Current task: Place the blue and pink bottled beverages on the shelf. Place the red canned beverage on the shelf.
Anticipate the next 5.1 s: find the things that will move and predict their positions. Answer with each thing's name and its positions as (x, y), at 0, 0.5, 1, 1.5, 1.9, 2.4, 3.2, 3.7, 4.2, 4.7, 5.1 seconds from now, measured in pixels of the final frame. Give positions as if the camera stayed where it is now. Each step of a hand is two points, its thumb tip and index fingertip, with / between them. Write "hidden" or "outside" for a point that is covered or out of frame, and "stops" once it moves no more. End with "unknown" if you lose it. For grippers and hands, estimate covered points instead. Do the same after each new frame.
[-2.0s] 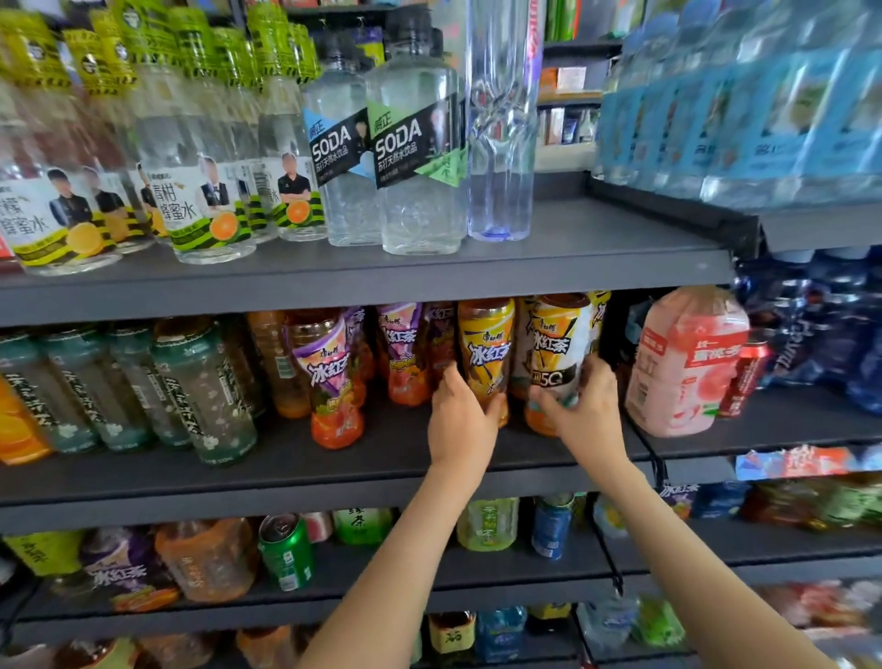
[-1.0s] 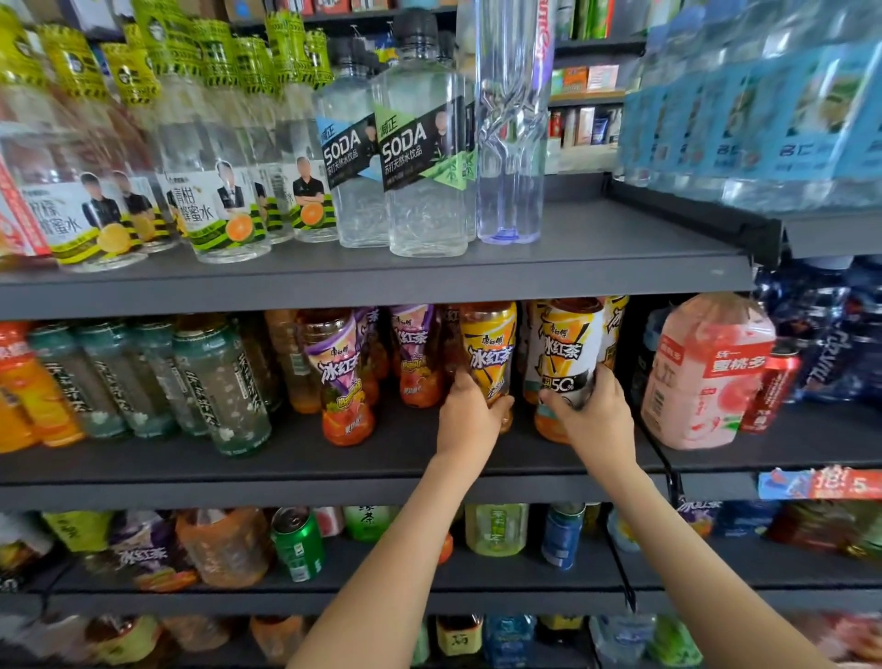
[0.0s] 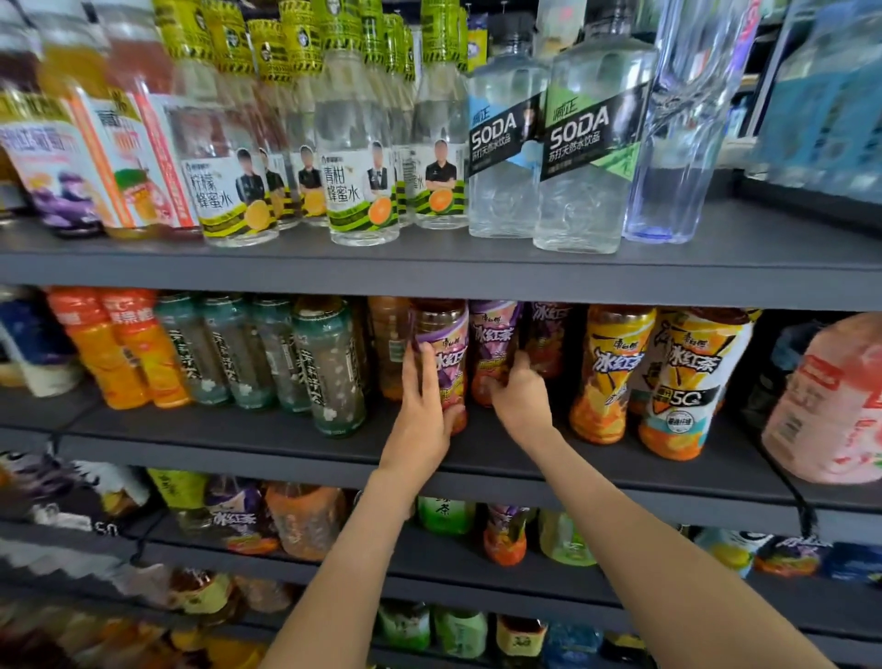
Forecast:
red cola can: outside outside outside outside outside outside (152, 494) outside outside outside outside
pink peach drink bottle: (834, 403) (834, 403) (834, 403) (834, 403) (841, 384) (831, 388) hidden hidden hidden hidden hidden
left hand: (461, 400)/(418, 342) (564, 427)/(569, 364) (634, 416)/(602, 347) (834, 461)/(849, 390) outside/(798, 339) outside/(814, 365) (171, 493)/(128, 435) outside outside outside outside
right hand: (489, 379)/(513, 357) (586, 413)/(592, 382) (654, 406)/(696, 385) outside outside outside (139, 553)/(190, 394) outside outside outside outside

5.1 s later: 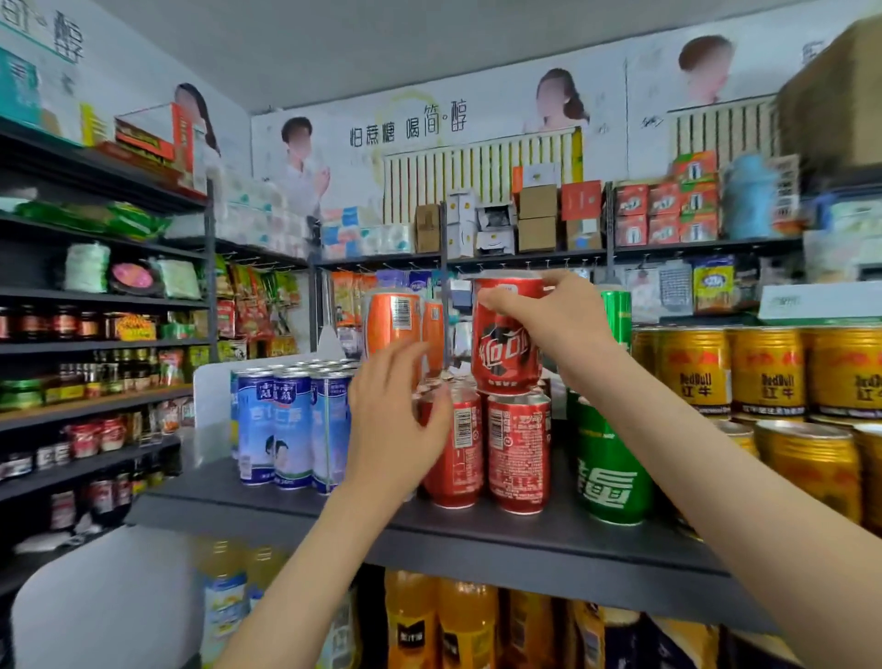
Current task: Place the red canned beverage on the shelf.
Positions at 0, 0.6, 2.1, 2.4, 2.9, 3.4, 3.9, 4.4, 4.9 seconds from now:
red cola can: (507, 332) (450, 326) (460, 342) (457, 340) (456, 341) (450, 340) (458, 339) (458, 339) hidden
left hand: (447, 379)/(433, 341) (414, 356)/(401, 282) (405, 326)/(398, 278) (406, 329)/(399, 278) (417, 350)/(396, 275) (417, 373)/(396, 295) (417, 421)/(397, 362) outside unknown
right hand: (479, 290)/(523, 279) (420, 283)/(461, 262) (432, 306)/(465, 318) (435, 322)/(430, 287) (444, 354)/(425, 278) (436, 351)/(421, 275) (507, 394)/(485, 333) outside unknown

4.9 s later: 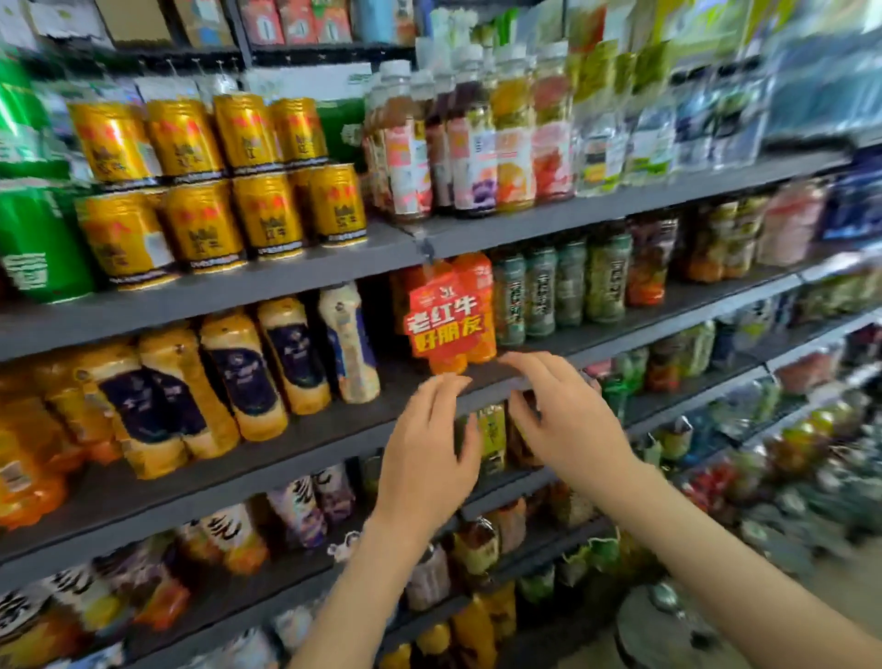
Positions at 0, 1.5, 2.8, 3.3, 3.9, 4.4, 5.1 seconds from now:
pink peach drink bottle: (790, 223) (790, 223) outside outside (801, 375) (777, 381) (781, 385)
left hand: (475, 414)/(468, 376) (820, 267)/(807, 251) outside outside/(871, 379) (809, 398)/(806, 374) (787, 397)/(766, 378) (770, 419)/(764, 390)
right hand: (507, 398)/(499, 363) (849, 265)/(871, 246) outside outside (811, 380)/(818, 370) (797, 388)/(806, 366) (776, 413)/(776, 382)

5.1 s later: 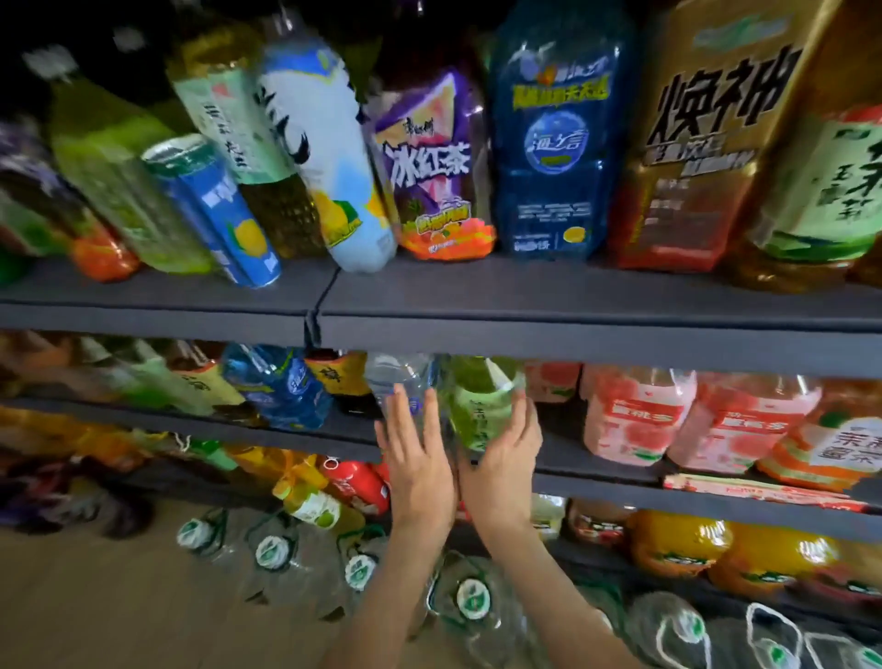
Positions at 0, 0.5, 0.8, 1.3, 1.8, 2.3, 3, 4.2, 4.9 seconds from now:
light green grape tea bottle: (485, 403) (487, 429) (441, 488) hidden outside outside outside (96, 438) (105, 453)
dark green tea bottle: hidden hidden hidden (116, 372) (116, 372) (116, 372) (116, 372) (116, 372) (81, 381)
left hand: (437, 448)/(421, 385) (445, 485)/(431, 406) (378, 555)/(358, 454) unknown
right hand: (453, 445)/(514, 391) (441, 455)/(501, 400) (386, 567)/(467, 439) unknown

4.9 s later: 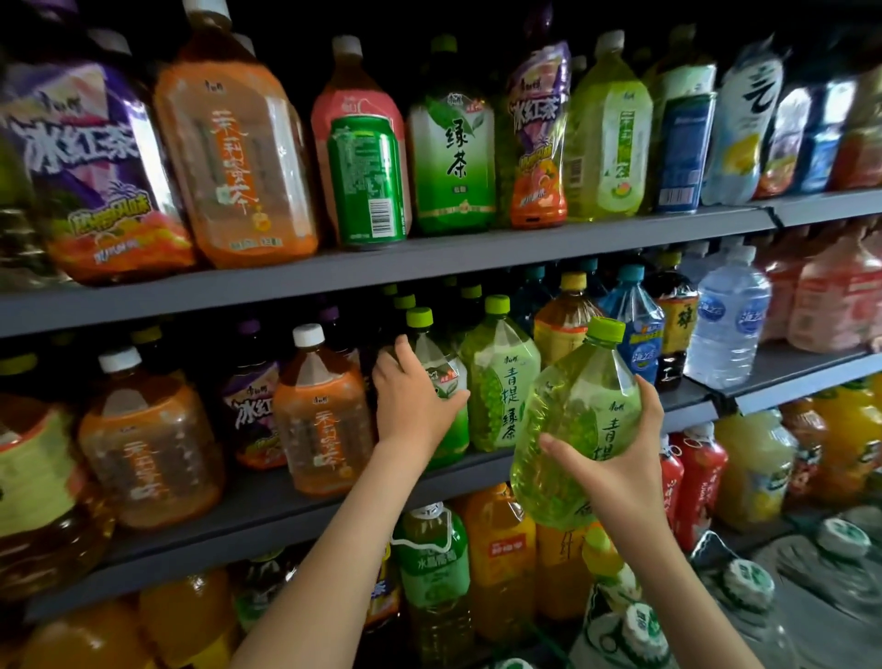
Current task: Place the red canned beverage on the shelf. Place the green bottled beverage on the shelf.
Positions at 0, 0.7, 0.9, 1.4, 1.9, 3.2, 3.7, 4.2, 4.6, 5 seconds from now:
light green grape tea bottle: (576, 428) (382, 445) (348, 453) (562, 418) (583, 394) (660, 131) (656, 128) (560, 124) (550, 127) (550, 127)
dark green tea bottle: (436, 389) (413, 393) (402, 395) (402, 395) (426, 410) hidden hidden (441, 357) stops
purple label iced tea bottle: (539, 127) (539, 127) (539, 127) (539, 127) (539, 127) (538, 118) (513, 129) (471, 128) (487, 112) outside
left hand: (466, 385)/(397, 333) (148, 450)/(80, 402) (211, 451)/(190, 412) (457, 338)/(414, 302) (403, 362)/(392, 359) (560, 149)/(515, 110) (550, 128)/(510, 137) (524, 130)/(484, 121) (537, 107)/(499, 99) outside/(539, 15)
right hand: (536, 443)/(627, 369) (340, 483)/(421, 367) (299, 493)/(391, 371) (520, 434)/(605, 354) (545, 405)/(637, 337) (617, 122)/(725, 42) (614, 130)/(712, 51) (528, 119)/(603, 71) (530, 22)/(540, 28) outside

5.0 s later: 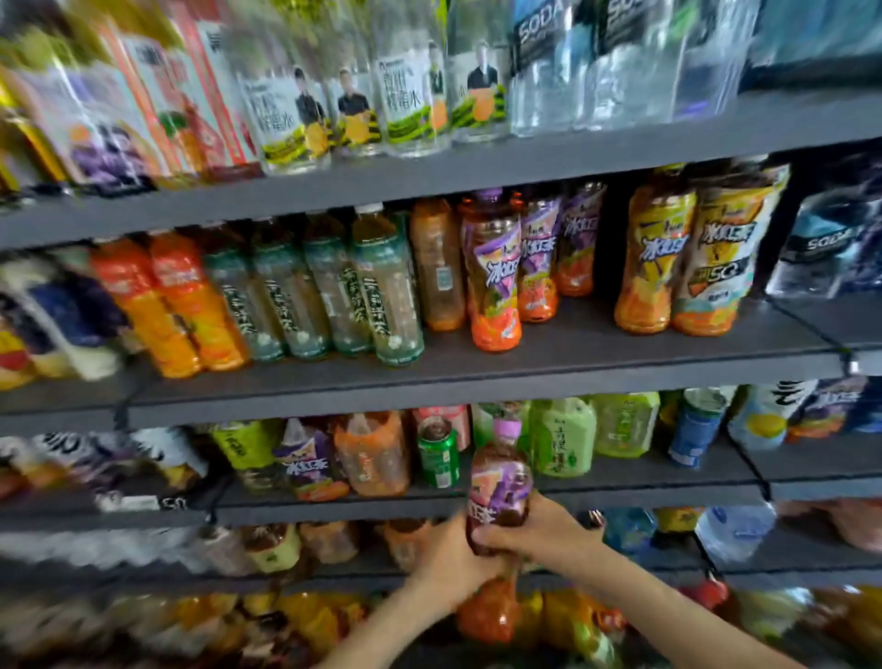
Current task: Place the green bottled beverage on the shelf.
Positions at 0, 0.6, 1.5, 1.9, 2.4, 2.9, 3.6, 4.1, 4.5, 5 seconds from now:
purple label iced tea bottle: (496, 524) (583, 300) (548, 276) (546, 270) (546, 270) (546, 270) hidden hidden hidden hidden
slim blue can: (696, 426) (696, 426) (696, 426) (696, 426) (697, 431) (673, 462) outside outside outside outside
left hand: (527, 564)/(505, 515) (492, 337)/(464, 294) (516, 335)/(471, 286) (620, 478)/(617, 432) (632, 501)/(604, 447) (609, 510)/(595, 503) outside outside outside outside
right hand: (473, 539)/(480, 510) (549, 330)/(580, 281) (531, 332)/(582, 283) (685, 453)/(701, 428) (670, 455)/(698, 437) (653, 490)/(658, 450) outside/(8, 433) outside outside outside

